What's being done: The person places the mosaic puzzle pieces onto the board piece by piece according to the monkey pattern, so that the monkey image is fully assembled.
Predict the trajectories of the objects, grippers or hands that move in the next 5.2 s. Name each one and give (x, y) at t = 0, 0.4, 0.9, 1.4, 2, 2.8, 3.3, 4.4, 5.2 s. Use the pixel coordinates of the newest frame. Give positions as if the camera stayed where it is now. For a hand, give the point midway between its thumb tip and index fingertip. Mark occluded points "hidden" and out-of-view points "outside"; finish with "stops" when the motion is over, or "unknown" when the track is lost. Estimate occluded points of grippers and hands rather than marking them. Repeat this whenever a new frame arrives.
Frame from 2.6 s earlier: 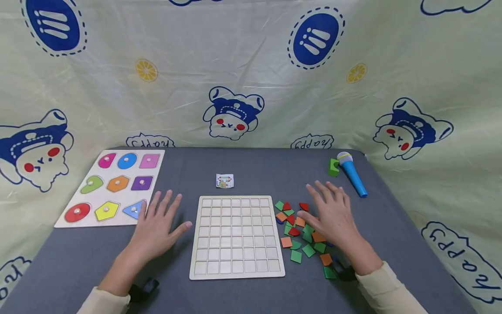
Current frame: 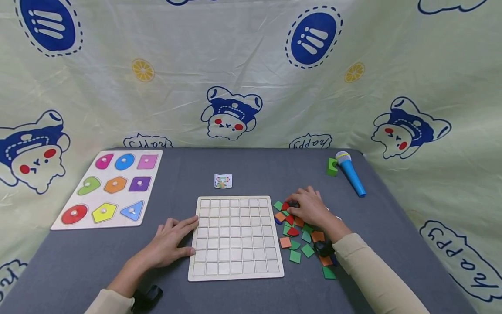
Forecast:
red quarter-circle tile: (285, 207) (282, 205) (243, 211) (218, 211) stops
right hand: (295, 205) (291, 204) (254, 211) (230, 211) (226, 212) (226, 211) (232, 207) (286, 203) (288, 205)

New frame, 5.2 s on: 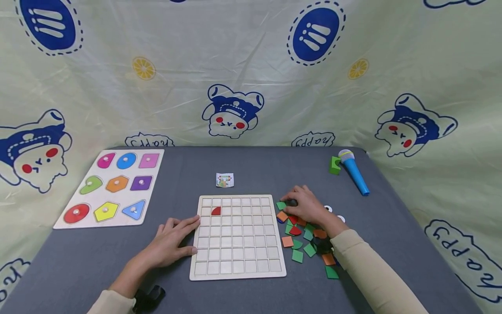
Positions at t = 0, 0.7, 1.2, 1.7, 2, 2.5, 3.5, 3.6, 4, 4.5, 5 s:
green square tile: (281, 205) (247, 204) (229, 208) stops
green square tile: (291, 210) (291, 210) (291, 210) (291, 210) (291, 210) (291, 210) (291, 210) (291, 210) (292, 210) (285, 204) (262, 200)
right hand: (290, 204) (258, 205) (240, 208) (236, 211) (235, 210) (261, 199) (304, 207) (303, 207) (301, 208) (295, 204) (272, 201)

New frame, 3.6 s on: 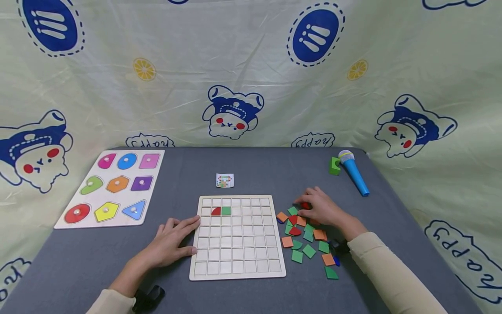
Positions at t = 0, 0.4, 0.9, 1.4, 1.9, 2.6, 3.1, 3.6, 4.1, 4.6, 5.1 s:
green square tile: (293, 210) (292, 210) (285, 204) (262, 200) (243, 203) (236, 210) stops
right hand: (303, 208) (301, 209) (295, 204) (272, 201) (254, 204) (247, 210) (246, 211) (259, 205) (295, 223) (310, 251) (317, 253)

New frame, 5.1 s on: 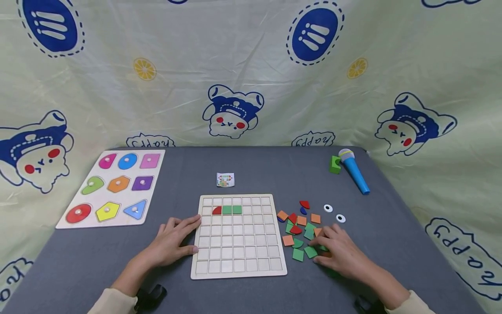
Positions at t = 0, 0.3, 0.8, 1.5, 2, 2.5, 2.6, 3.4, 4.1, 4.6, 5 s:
green square tile: (311, 251) (311, 253) (289, 239) (251, 211) (247, 210) stops
right hand: (318, 252) (320, 254) (299, 240) (262, 211) (257, 209) (257, 209) (258, 209) (300, 223) (308, 237) stops

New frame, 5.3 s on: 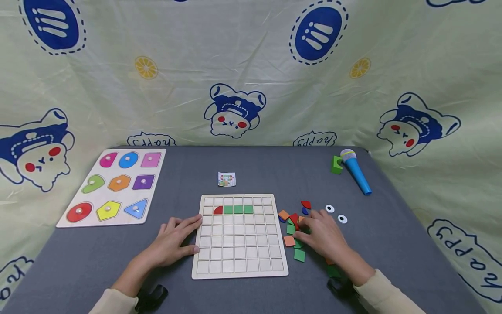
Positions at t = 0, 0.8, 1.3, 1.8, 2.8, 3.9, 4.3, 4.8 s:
red quarter-circle tile: (297, 227) (296, 225) (269, 208) (257, 208) stops
right hand: (304, 231) (303, 227) (277, 211) (266, 209) (266, 210) (320, 218) (342, 241) (345, 258)

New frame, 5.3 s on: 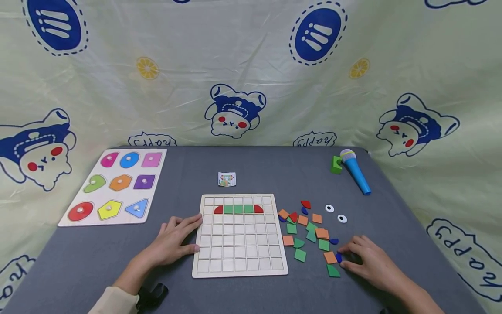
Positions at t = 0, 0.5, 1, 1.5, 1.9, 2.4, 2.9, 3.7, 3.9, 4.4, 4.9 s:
blue semicircle tile: (339, 257) (319, 242) (261, 226) (220, 217) (211, 217) stops
right hand: (344, 257) (326, 242) (270, 227) (231, 218) (222, 216) (220, 218) (221, 218) (237, 215) (252, 217) (288, 220) (298, 240)

